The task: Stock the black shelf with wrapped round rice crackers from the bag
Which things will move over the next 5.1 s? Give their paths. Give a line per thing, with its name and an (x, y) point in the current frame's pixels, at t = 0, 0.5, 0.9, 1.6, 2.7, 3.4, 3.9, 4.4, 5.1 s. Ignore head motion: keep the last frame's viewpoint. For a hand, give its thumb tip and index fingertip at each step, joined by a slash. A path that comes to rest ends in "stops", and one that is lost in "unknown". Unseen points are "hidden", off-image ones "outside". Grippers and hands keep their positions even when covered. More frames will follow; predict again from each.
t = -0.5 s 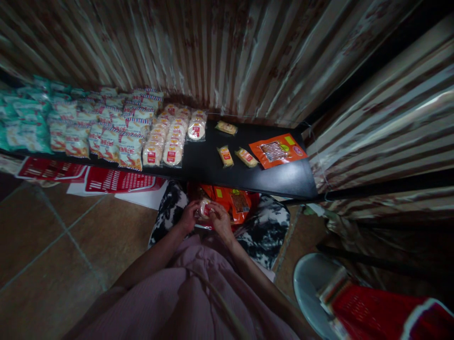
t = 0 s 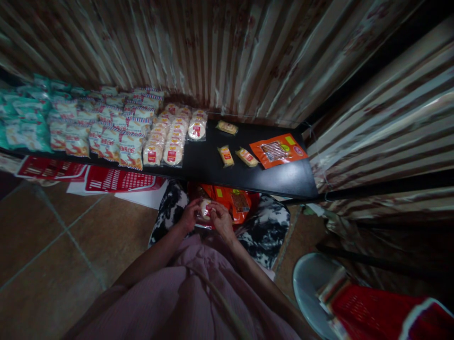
wrapped round rice cracker with red label: (205, 209) (206, 209) (207, 204) (213, 205) (213, 207) (212, 206) (215, 202) (215, 199) (212, 196)
left hand: (201, 210)/(204, 199) (202, 208)/(204, 200) (201, 204)/(203, 198) (205, 208)/(206, 201) (205, 208)/(205, 201) (204, 202)/(202, 202) (206, 199)/(204, 200) (206, 196)/(204, 197) (214, 199)/(213, 198)
right hand: (213, 211)/(208, 207) (212, 209)/(209, 205) (205, 210)/(208, 200) (215, 206)/(212, 205) (219, 206)/(216, 205) (218, 210)/(217, 210) (220, 206)/(221, 202) (219, 202)/(219, 198) (214, 211)/(214, 198)

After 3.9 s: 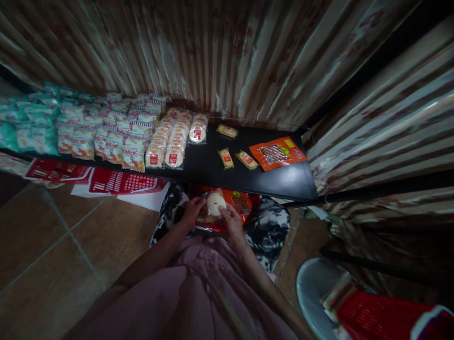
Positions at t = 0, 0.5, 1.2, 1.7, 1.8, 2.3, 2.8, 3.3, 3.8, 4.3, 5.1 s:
wrapped round rice cracker with red label: (216, 204) (215, 201) (213, 198) (211, 198) (211, 198) (209, 203) (206, 200) (205, 191) (202, 177) (203, 165) (201, 155)
left hand: (207, 201)/(205, 202) (206, 198)/(204, 199) (214, 200)/(213, 199) (210, 199)/(208, 198) (209, 198)/(207, 198) (206, 197)/(207, 197) (203, 194)/(203, 196) (200, 188)/(201, 187) (196, 180)/(195, 175) (195, 175)/(195, 166) (198, 171)/(196, 159)
right hand: (220, 208)/(221, 204) (219, 204)/(220, 200) (214, 213)/(214, 199) (213, 218)/(210, 202) (215, 215)/(212, 202) (218, 206)/(219, 200) (214, 202)/(214, 199) (211, 194)/(212, 190) (208, 179)/(210, 175) (209, 167)/(211, 164) (207, 157)/(209, 154)

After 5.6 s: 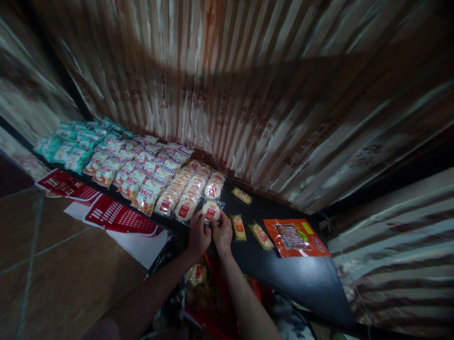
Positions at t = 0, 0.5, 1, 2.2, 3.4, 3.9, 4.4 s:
wrapped round rice cracker with red label: (211, 212) (212, 204) (212, 198) (210, 195) stops
left hand: (204, 227)/(207, 215) (205, 221)/(209, 206) (207, 217)/(211, 204) (210, 215)/(210, 205) (214, 217)/(217, 207) (210, 215)/(211, 209) (213, 229)/(215, 224)
right hand: (216, 219)/(219, 211) (216, 212)/(220, 204) (216, 207)/(219, 200) (217, 207)/(218, 198) (216, 208)/(214, 200) (216, 215)/(213, 207) (217, 231)/(212, 224)

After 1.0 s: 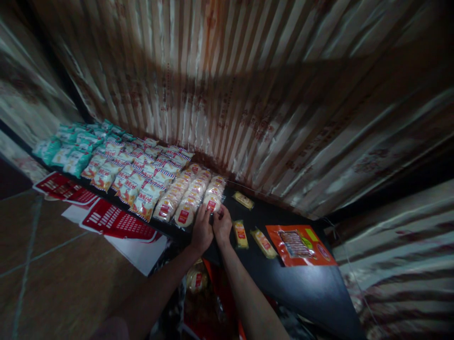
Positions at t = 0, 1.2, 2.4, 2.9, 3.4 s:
left hand: (207, 223)/(211, 209) (211, 221)/(210, 210) (214, 223)/(217, 213) (210, 221)/(211, 214) (213, 236)/(216, 230)
right hand: (217, 212)/(219, 205) (218, 212)/(218, 203) (217, 214)/(214, 205) (217, 220)/(213, 213) (217, 238)/(213, 230)

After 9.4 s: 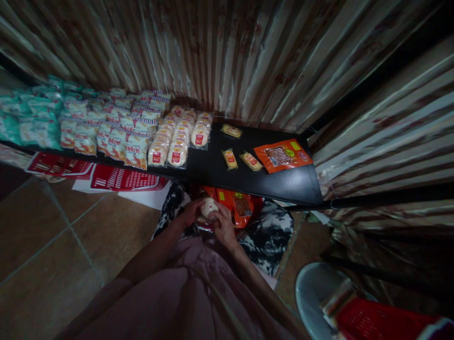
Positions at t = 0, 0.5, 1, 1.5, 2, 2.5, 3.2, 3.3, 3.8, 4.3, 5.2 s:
wrapped round rice cracker with red label: (209, 208) (208, 208) (207, 209) (208, 209) (213, 206) (215, 207) (216, 209) (216, 210) (214, 209) (210, 197) (203, 173)
left hand: (205, 203)/(206, 202) (206, 206)/(207, 200) (205, 203)/(207, 201) (203, 202)/(206, 202) (205, 206)/(207, 200) (207, 205)/(207, 199) (209, 208)/(209, 198) (209, 209)/(210, 198) (208, 205)/(209, 198) (200, 194)/(203, 190) (193, 178)/(194, 168)
right hand: (217, 222)/(208, 219) (215, 215)/(213, 208) (205, 219)/(209, 205) (203, 220)/(210, 206) (215, 211)/(212, 201) (223, 210)/(220, 206) (222, 215)/(219, 211) (221, 214)/(218, 211) (220, 214)/(219, 213) (218, 204)/(218, 198) (211, 180)/(211, 172)

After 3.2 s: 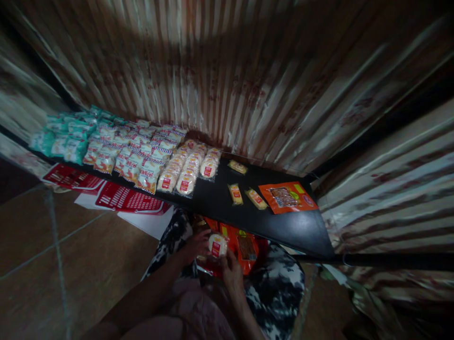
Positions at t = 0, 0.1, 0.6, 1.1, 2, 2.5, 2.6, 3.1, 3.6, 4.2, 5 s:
wrapped round rice cracker with red label: (217, 246) (217, 247) (215, 246) (213, 232) (208, 205) (207, 194) (207, 192) (208, 186) (209, 182) (209, 178) (208, 174)
left hand: (210, 244)/(211, 232) (211, 245)/(212, 233) (209, 240)/(211, 233) (204, 227)/(206, 223) (198, 209)/(200, 198) (200, 203)/(201, 190) (200, 202)/(202, 190) (202, 201)/(207, 187) (204, 196)/(208, 183) (206, 190)/(209, 177) (210, 191)/(211, 178)
right hand: (224, 254)/(221, 249) (223, 253)/(219, 250) (222, 253)/(220, 251) (220, 241)/(220, 234) (216, 214)/(216, 205) (214, 201)/(215, 194) (214, 199)/(215, 192) (214, 194)/(215, 187) (215, 189)/(216, 183) (215, 184)/(217, 179) (214, 181)/(214, 176)

